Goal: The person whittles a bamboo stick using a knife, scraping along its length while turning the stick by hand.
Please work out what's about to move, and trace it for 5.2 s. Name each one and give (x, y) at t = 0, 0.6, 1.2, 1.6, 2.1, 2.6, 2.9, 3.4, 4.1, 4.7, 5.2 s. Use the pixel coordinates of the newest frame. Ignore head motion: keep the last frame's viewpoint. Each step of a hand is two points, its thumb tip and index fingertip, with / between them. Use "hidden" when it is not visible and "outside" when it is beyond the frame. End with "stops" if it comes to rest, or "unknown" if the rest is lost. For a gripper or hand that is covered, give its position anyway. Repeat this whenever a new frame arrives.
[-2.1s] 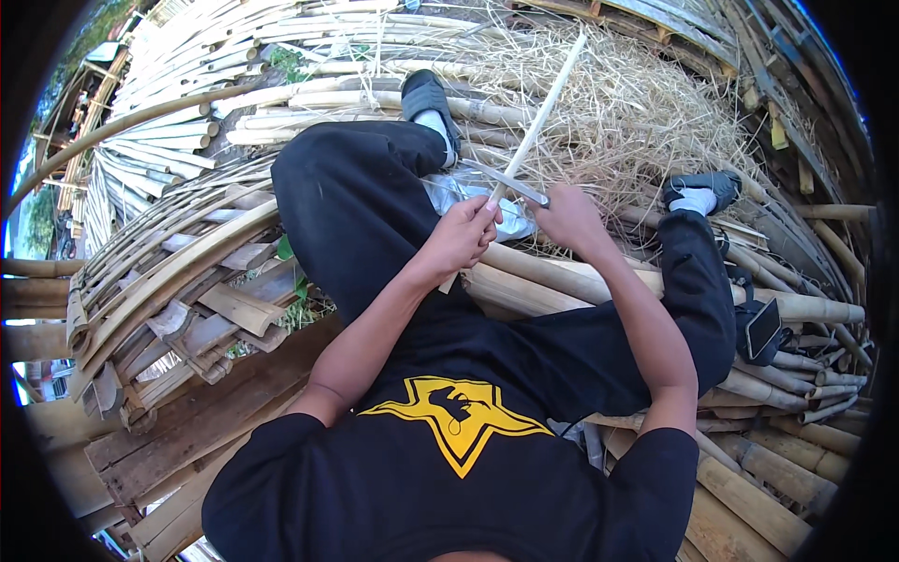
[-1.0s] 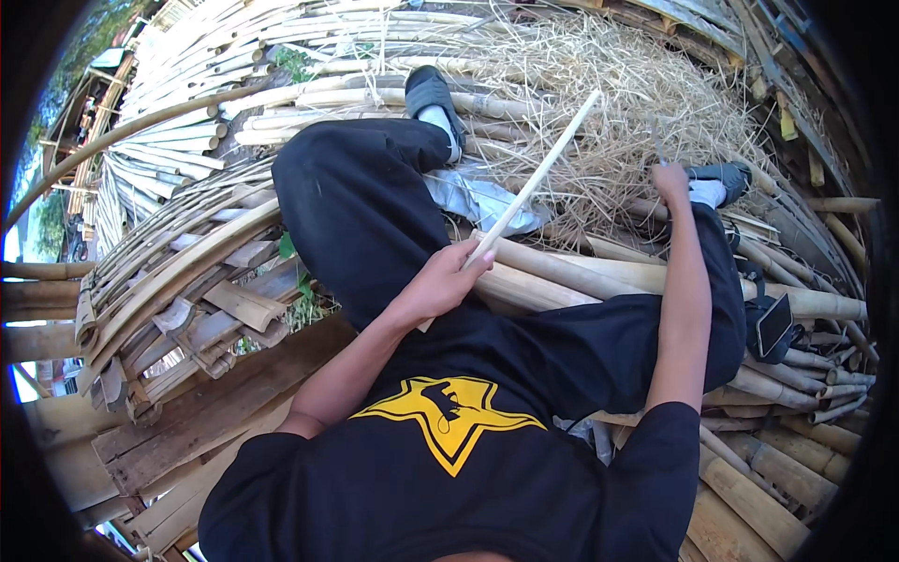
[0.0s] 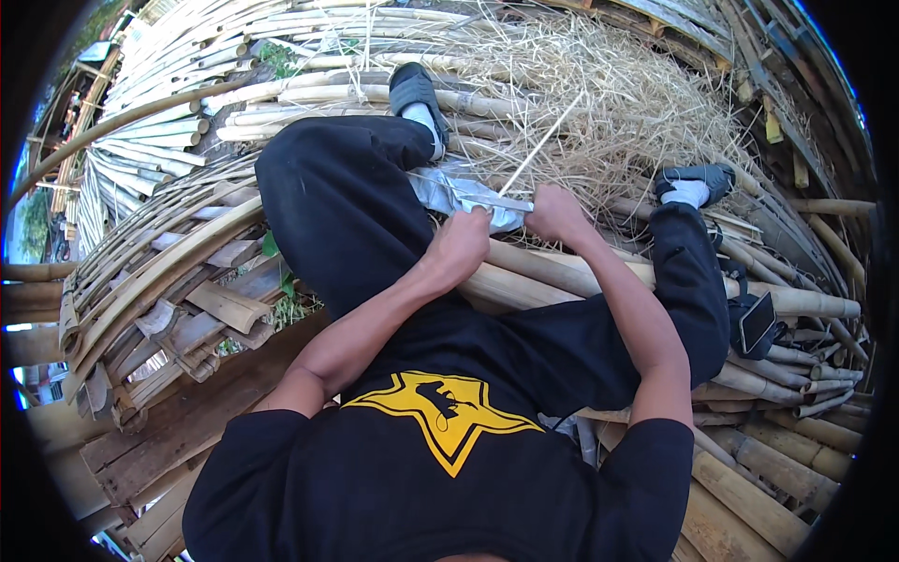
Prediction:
thin pale bamboo stick: (515, 177) (501, 140) (513, 173) (507, 212) (506, 137) (513, 144) (511, 176) (488, 173) (507, 200) (488, 201) (466, 242)
knife with dark handle: (514, 205) (587, 112) (514, 195) (613, 158) (571, 114) (499, 179) (533, 172) (656, 167) (589, 117) (520, 192) (576, 162)
left hand: (483, 223)/(477, 228) (464, 203)/(448, 212) (469, 219)/(460, 221) (445, 279)/(432, 282) (459, 210)/(437, 225) (476, 203)/(455, 213) (475, 229)/(454, 240) (432, 257)/(416, 270) (508, 200)/(509, 221) (500, 194)/(507, 203) (478, 241)/(483, 250)
right hand: (532, 214)/(543, 211) (576, 131)/(593, 157) (530, 206)/(541, 202) (627, 174)/(635, 177) (579, 139)/(587, 145) (517, 197)/(529, 196) (557, 185)/(566, 184) (642, 166)/(644, 177) (558, 116)/(558, 145) (532, 208)/(547, 212) (596, 174)/(605, 176)

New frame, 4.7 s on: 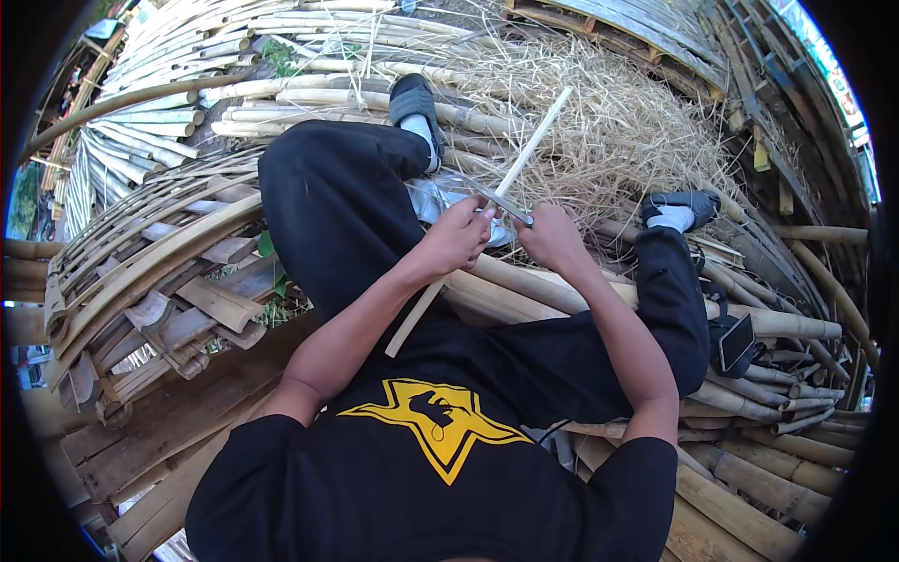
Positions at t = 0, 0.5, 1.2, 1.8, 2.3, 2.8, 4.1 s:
thin pale bamboo stick: (482, 216) (459, 255) (460, 222) (457, 258) (466, 258) (477, 222) (455, 221)
knife with dark handle: (511, 209) (565, 182) (507, 192) (558, 176) (581, 149) (592, 154) (497, 186)
left hand: (494, 210)/(500, 219) (471, 254)/(474, 263) (461, 229)/(464, 238) (445, 282)/(438, 285) (462, 275)/(456, 282) (491, 216)/(489, 229) (473, 205)/(475, 218)
right hand: (522, 225)/(536, 229) (584, 195)/(592, 197) (510, 207)/(530, 216) (583, 193)/(588, 195) (562, 143)/(555, 173) (572, 147)/(574, 180) (515, 202)/(524, 203)

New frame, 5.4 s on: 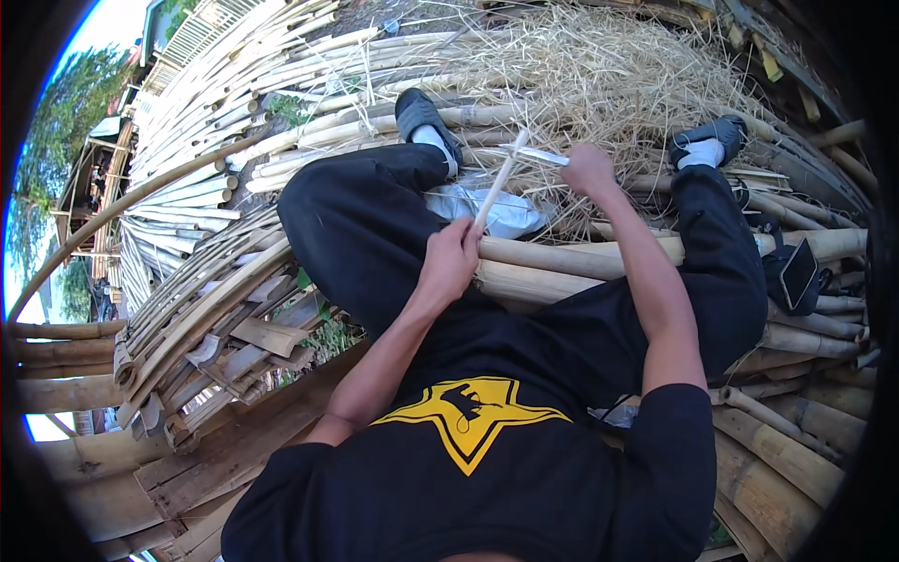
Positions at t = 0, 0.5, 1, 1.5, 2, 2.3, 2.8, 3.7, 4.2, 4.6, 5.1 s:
thin pale bamboo stick: (469, 244) (454, 250) (463, 256) (458, 247) (452, 261) (462, 246) (505, 217) (487, 203) (478, 186) (478, 216) (475, 182)
knife with dark handle: (551, 157) (547, 140) (517, 191) (541, 157) (654, 149) (543, 128) (612, 100) (566, 152) (504, 175) (565, 152) (517, 162)
left hand: (481, 225)/(479, 231) (467, 213)/(476, 231) (482, 219)/(483, 237) (486, 205)/(491, 216) (473, 233)/(474, 243) (493, 204)/(495, 211) (489, 238)/(493, 259) (478, 237)/(473, 242) (469, 213)/(462, 218) (465, 244)/(457, 253) (465, 205)/(473, 222)
right hand: (569, 169)/(577, 167) (557, 151)/(567, 154) (548, 192)/(553, 188) (555, 170)/(563, 170) (642, 156)/(647, 161) (526, 131)/(542, 156) (582, 98)/(591, 121) (586, 163)/(594, 163) (523, 188)/(534, 185) (577, 164)/(583, 167) (528, 175)/(541, 176)

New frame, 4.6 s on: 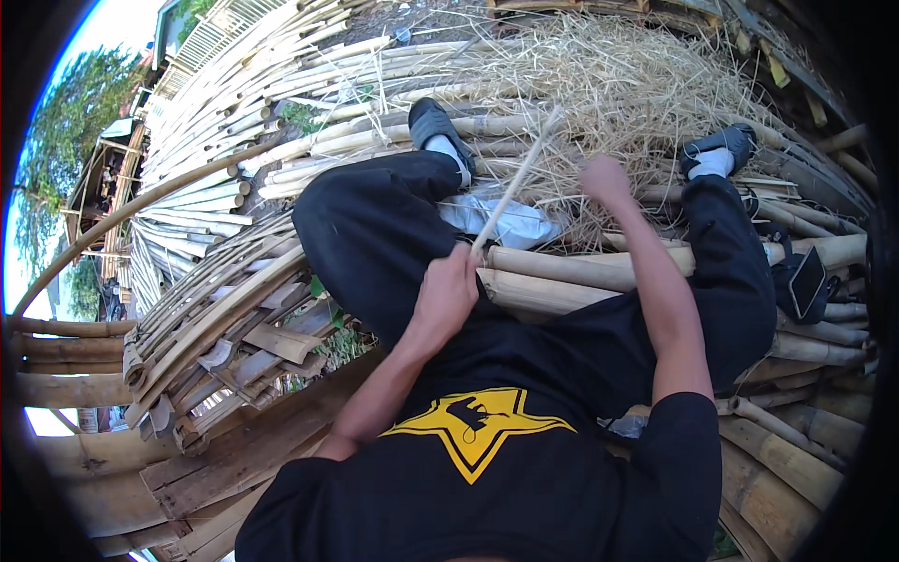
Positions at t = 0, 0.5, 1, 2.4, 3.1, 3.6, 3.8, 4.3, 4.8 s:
thin pale bamboo stick: (490, 226) (487, 193) (495, 246) (534, 219) (523, 227) (526, 238) (522, 243) (516, 231) (521, 242)
knife with dark handle: (576, 162) (529, 172) (654, 145) (601, 121) (563, 178) (559, 189) (566, 190) (588, 156) (557, 196)
left hand: (477, 254)/(469, 263) (477, 215)/(485, 232) (479, 273)/(478, 290) (538, 217)/(548, 232) (550, 185)/(555, 197) (550, 194)/(552, 201) (548, 196)/(547, 205) (541, 188)/(546, 201) (543, 206)/(540, 213)
right hand: (589, 173)/(594, 177) (539, 185)/(552, 187) (656, 160)/(662, 166) (574, 119)/(573, 143) (572, 194)/(594, 202) (570, 202)/(583, 209) (579, 196)/(587, 198) (598, 167)/(609, 172) (575, 203)/(585, 200)

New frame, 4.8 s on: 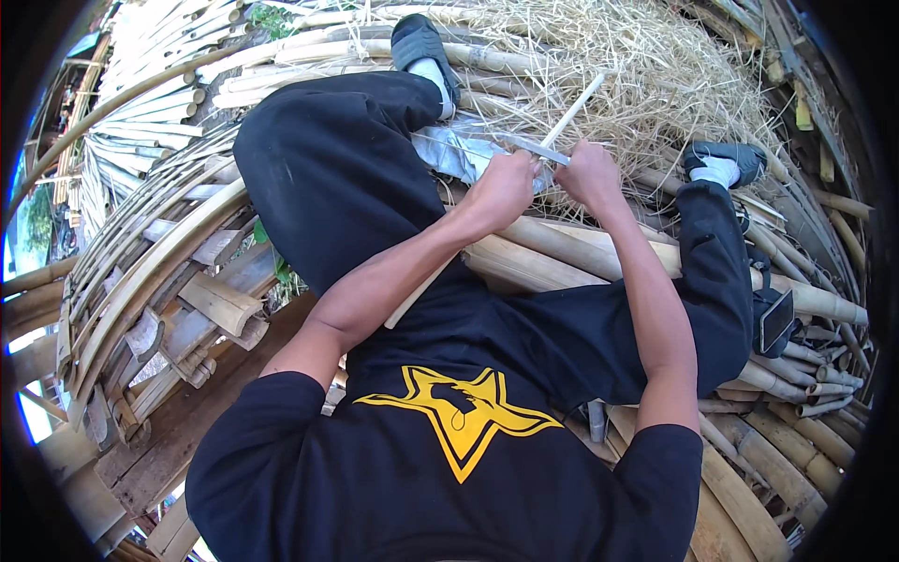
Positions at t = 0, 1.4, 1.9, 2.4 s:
thin pale bamboo stick: (501, 198) (503, 196) (517, 209) (508, 197)
knife with dark handle: (548, 153) hidden (624, 105) (584, 119)
left hand: (535, 163)/(528, 170) (541, 164)/(541, 177) (560, 152)/(560, 171) (557, 135)/(561, 146)
right hand: (566, 165)/(577, 164) (664, 137)/(662, 155) (597, 100)/(599, 123) (595, 145)/(603, 147)

